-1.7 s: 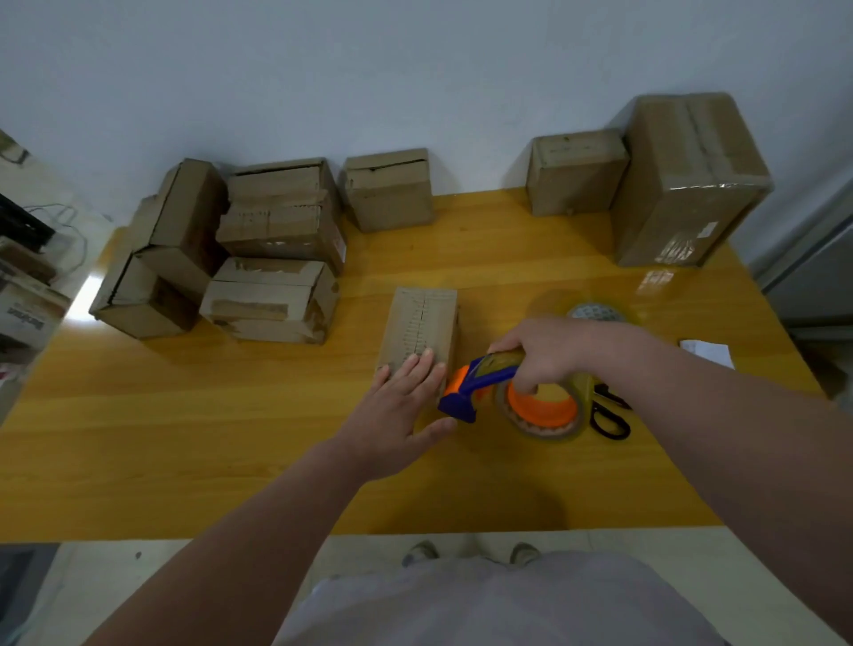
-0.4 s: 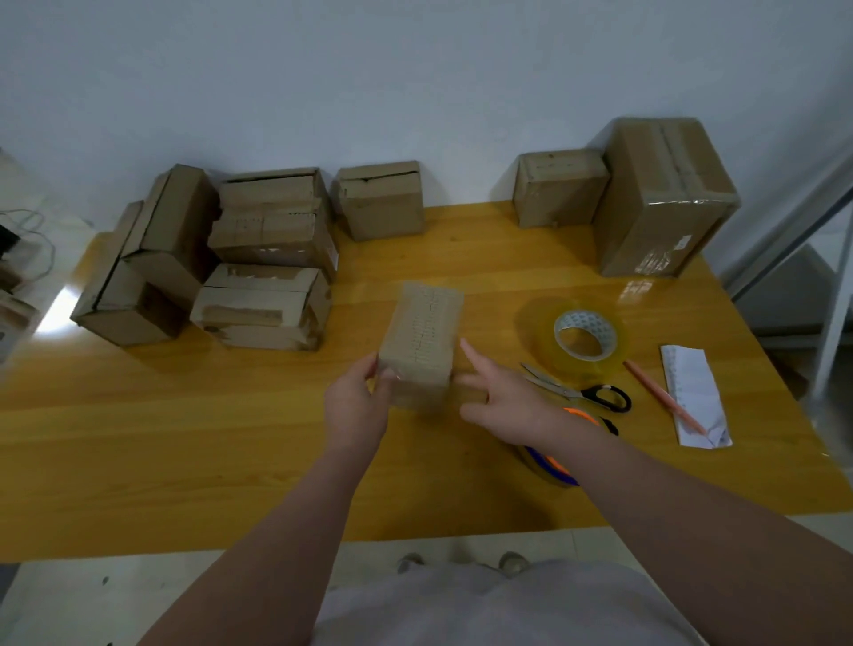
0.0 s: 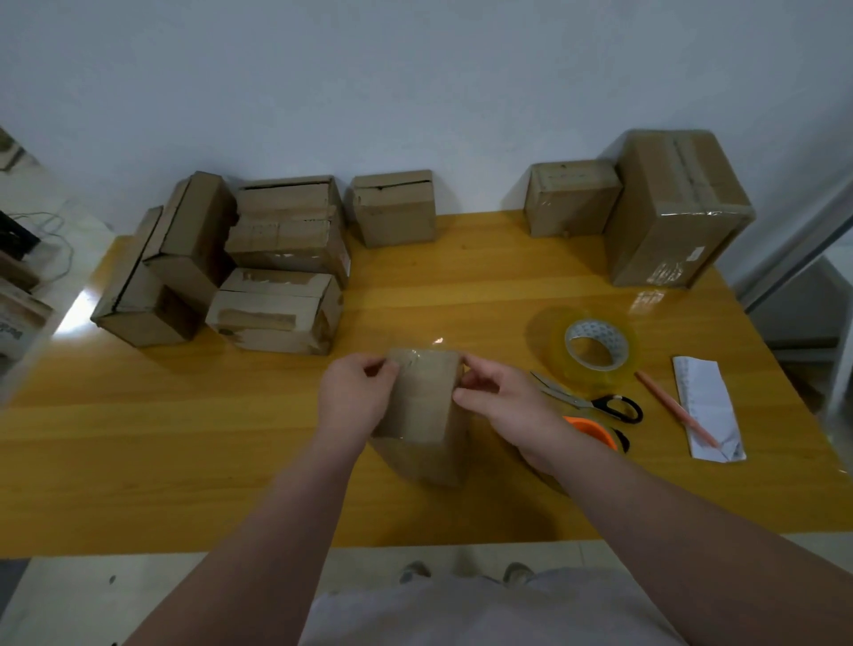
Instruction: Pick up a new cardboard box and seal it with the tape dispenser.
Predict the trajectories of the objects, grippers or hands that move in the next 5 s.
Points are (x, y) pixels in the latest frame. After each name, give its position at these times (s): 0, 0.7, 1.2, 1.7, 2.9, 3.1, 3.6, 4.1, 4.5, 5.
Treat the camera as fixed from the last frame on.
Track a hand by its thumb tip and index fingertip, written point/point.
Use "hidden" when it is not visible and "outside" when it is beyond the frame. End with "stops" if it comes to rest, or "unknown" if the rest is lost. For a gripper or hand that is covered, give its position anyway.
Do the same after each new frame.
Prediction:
small cardboard box with perforated marks: (421, 413) (437, 409) (443, 408) (453, 409) (451, 400) (448, 403) (449, 406) stops
left hand: (391, 354)/(384, 351) (416, 378)/(395, 352) (421, 381)/(391, 350) (435, 385)/(414, 350) (483, 433)/(476, 373) (467, 464)/(468, 400) (444, 466)/(464, 403) (431, 448)/(461, 404) (439, 454)/(465, 402) (453, 462)/(465, 407)
right hand: (452, 392)/(451, 351) (442, 403)/(463, 348) (449, 405)/(461, 346) (463, 363)/(467, 341) (467, 361)/(472, 354) (467, 361)/(465, 349) (474, 388)/(467, 362) (470, 434)/(444, 336) (481, 428)/(438, 328) (487, 440)/(439, 352)

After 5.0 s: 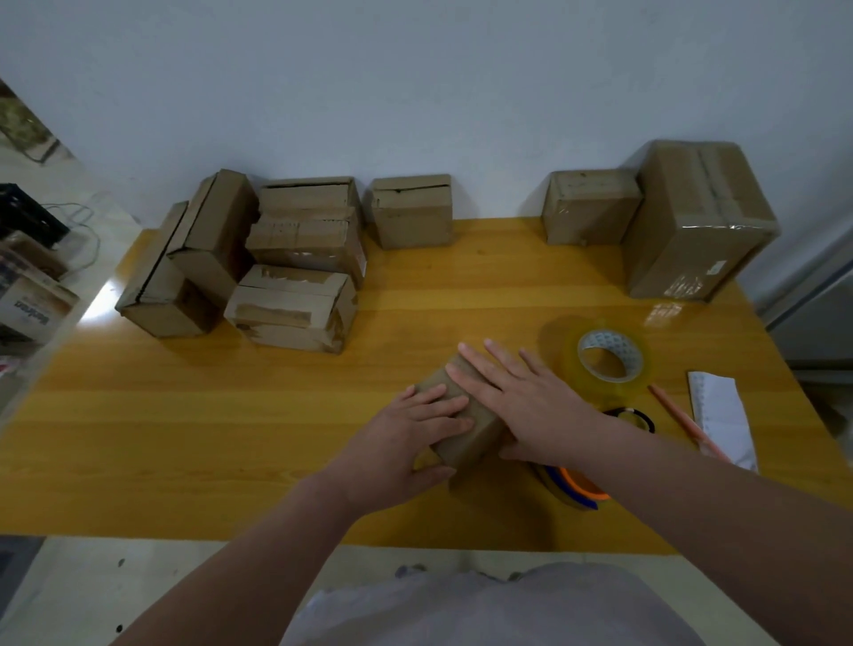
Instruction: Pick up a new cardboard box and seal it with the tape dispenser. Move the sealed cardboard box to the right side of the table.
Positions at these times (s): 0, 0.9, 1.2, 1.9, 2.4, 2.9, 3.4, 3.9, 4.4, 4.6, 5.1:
small cardboard box with perforated marks: (462, 413) (441, 405) (428, 390) (502, 275) (579, 242) (584, 241) (594, 236) stops
small cardboard box with centre flap seam: (412, 212) (412, 212) (412, 212) (412, 212) (412, 212) (412, 212) (414, 208) (413, 217) (420, 289) (408, 354) (413, 408)
orange and blue tape dispenser: (573, 480) (573, 480) (573, 480) (573, 480) (573, 480) (573, 480) (573, 480) (573, 480) (573, 480) (573, 480) (563, 441)
left hand: (460, 466)/(474, 412) (405, 449)/(389, 343) (386, 416)/(360, 341) (399, 297)/(396, 276) (413, 261)/(404, 245) (391, 270)/(383, 256) (344, 290)/(339, 260) (343, 287)/(340, 256) (336, 253)/(329, 249) (369, 305)/(369, 301) (371, 368)/(369, 373)
right hand: (494, 446)/(451, 356) (470, 442)/(477, 341) (451, 427)/(469, 327) (521, 310)/(541, 230) (611, 239)/(612, 181) (584, 250)/(545, 203) (456, 217)/(442, 176) (434, 229)/(438, 186) (439, 310)/(445, 248) (431, 380)/(437, 307) (505, 448)/(546, 417)

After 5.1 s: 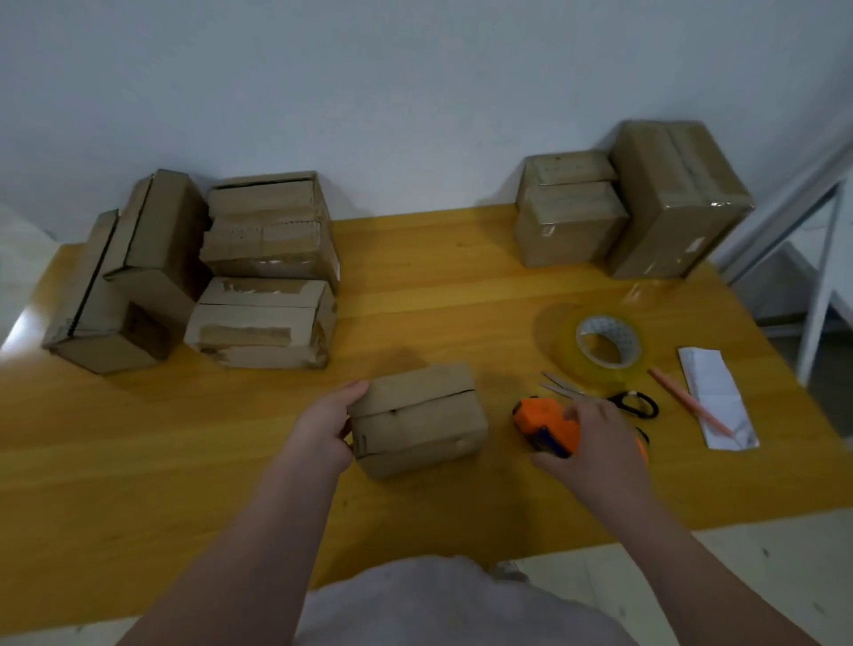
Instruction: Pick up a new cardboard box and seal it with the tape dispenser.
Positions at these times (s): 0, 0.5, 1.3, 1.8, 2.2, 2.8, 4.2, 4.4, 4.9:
small cardboard box with centre flap seam: (418, 420) (426, 429) (427, 441) (421, 455) (421, 455) (421, 455) (426, 454) (428, 458) (441, 454)
orange and blue tape dispenser: (566, 430) (559, 391) (448, 379) (452, 379) (458, 390) (452, 402) (439, 408) (435, 409) (450, 407)
left hand: (371, 384)/(366, 388) (399, 385)/(384, 374) (401, 403)/(390, 385) (365, 378)/(381, 393) (343, 397)/(343, 395) (341, 420)/(344, 436) (414, 463)/(368, 392) (412, 456)/(364, 393) (434, 449)/(390, 380)
right hand: (526, 451)/(561, 413) (575, 383)/(580, 365) (443, 405)/(431, 323) (458, 412)/(441, 331) (477, 416)/(438, 342) (454, 411)/(415, 353) (442, 420)/(409, 354) (435, 421)/(407, 355) (464, 432)/(434, 357)

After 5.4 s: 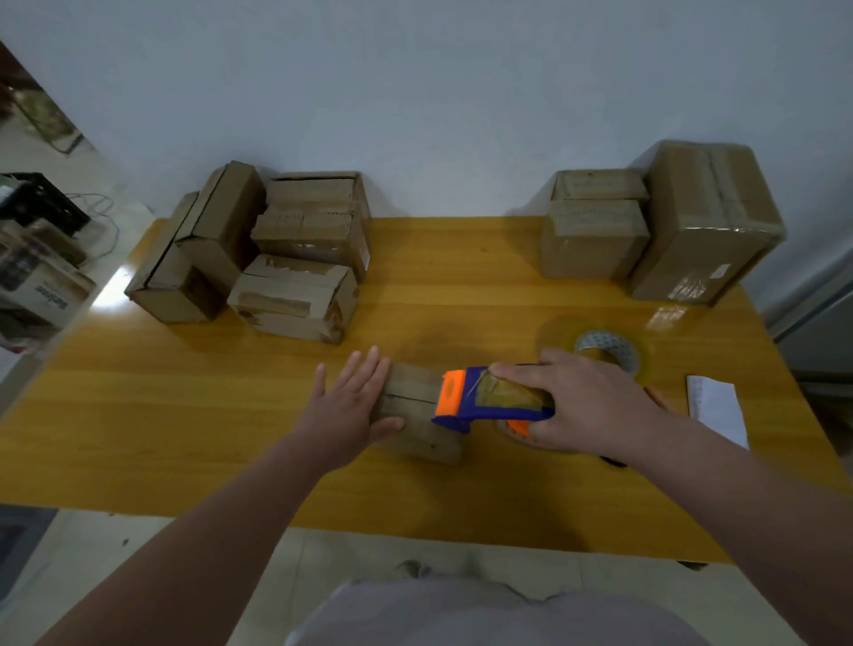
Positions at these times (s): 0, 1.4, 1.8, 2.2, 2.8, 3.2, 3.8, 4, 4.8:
small cardboard box with centre flap seam: (416, 413) (429, 410) (424, 409) (418, 406) (462, 410) (454, 412) (449, 374) (451, 375) (453, 406)
orange and blue tape dispenser: (500, 402) (532, 435) (561, 413) (568, 428) (580, 430) (580, 430) (580, 430) (571, 424) (514, 371)
left hand: (409, 416)/(386, 351) (467, 461)/(466, 392) (468, 450)/(463, 387) (456, 453)/(467, 359) (438, 434)/(435, 335) (411, 441)/(449, 359) (439, 423)/(452, 381) (440, 424)/(453, 382) (437, 318)/(453, 350)
right hand: (497, 416)/(483, 351) (515, 429)/(492, 394) (541, 426)/(529, 375) (542, 468)/(524, 411) (459, 472)/(484, 358) (446, 471)/(470, 359) (495, 462)/(485, 405) (535, 459)/(545, 425) (506, 406)/(523, 324)

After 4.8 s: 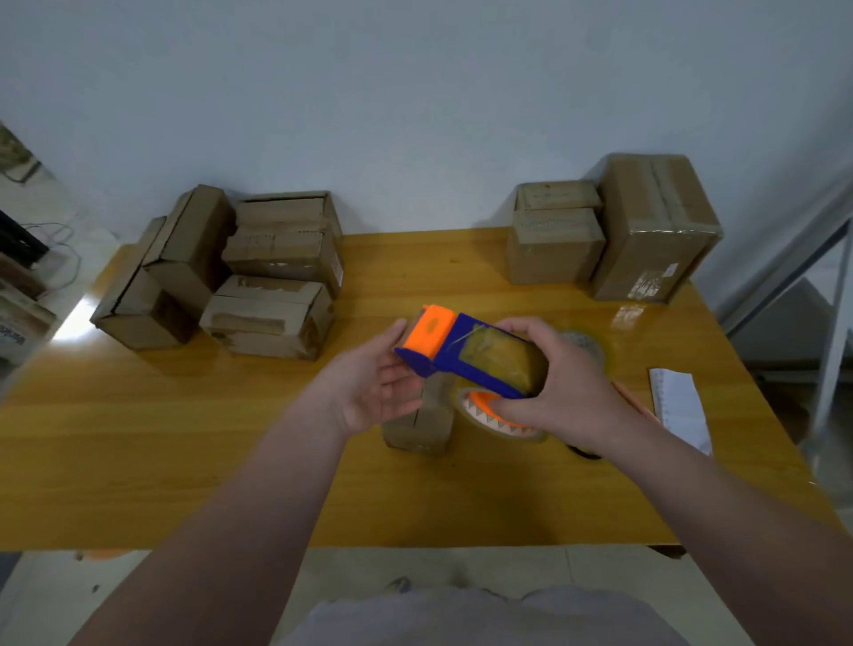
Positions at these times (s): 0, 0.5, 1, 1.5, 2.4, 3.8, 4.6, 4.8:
small cardboard box with centre flap seam: (420, 413) (420, 413) (420, 413) (420, 413) (418, 386) (471, 394) (453, 400) (442, 397)
orange and blue tape dispenser: (477, 366) (501, 399) (493, 424) (486, 420) (491, 428) (544, 445) (558, 472) (571, 491)
left hand: (408, 326)/(426, 356) (355, 371)/(357, 383) (360, 402)/(363, 420) (366, 410)/(368, 427) (374, 410)/(388, 408) (456, 472)/(444, 405) (451, 459)/(444, 404) (446, 455)/(441, 404)
right hand: (477, 404)/(489, 326) (515, 430)/(492, 358) (514, 466)/(487, 395) (512, 463)/(483, 398) (511, 467)/(490, 401) (510, 461)/(479, 410) (524, 450)/(507, 420) (529, 477)/(513, 434)

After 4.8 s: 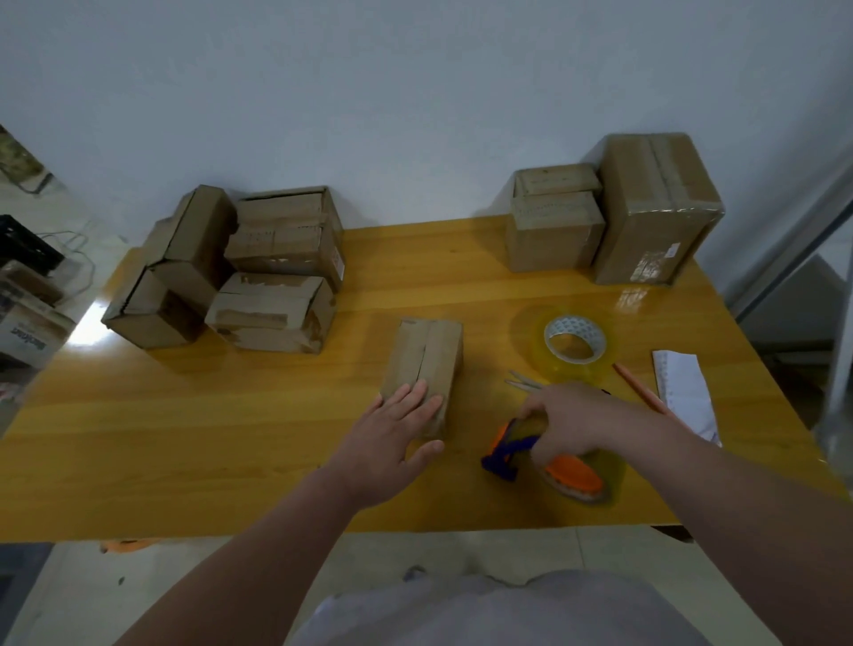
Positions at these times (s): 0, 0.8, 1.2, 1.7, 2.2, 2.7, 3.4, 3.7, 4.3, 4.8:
small cardboard box with centre flap seam: (424, 373) (427, 374) (416, 378) (429, 414) (428, 412) (431, 410) (419, 414) (425, 417) (428, 420) (430, 409)
orange and blue tape dispenser: (553, 461) (510, 429) stops
left hand: (444, 439)/(440, 390) (399, 416)/(368, 362) (390, 339)/(381, 338) (400, 369)/(396, 365) (388, 316)/(388, 327) (376, 314)/(380, 325) (415, 320)/(403, 307) (425, 396)/(402, 346) (429, 395)/(423, 353) (442, 444)/(435, 400)
right hand: (528, 459)/(513, 418) (473, 425)/(462, 379) (437, 385)/(434, 361) (422, 400)/(452, 352) (432, 399)/(455, 348) (455, 364)/(461, 346) (449, 367)/(459, 383) (435, 370)/(451, 376) (434, 343)/(435, 355) (437, 350)/(435, 362)

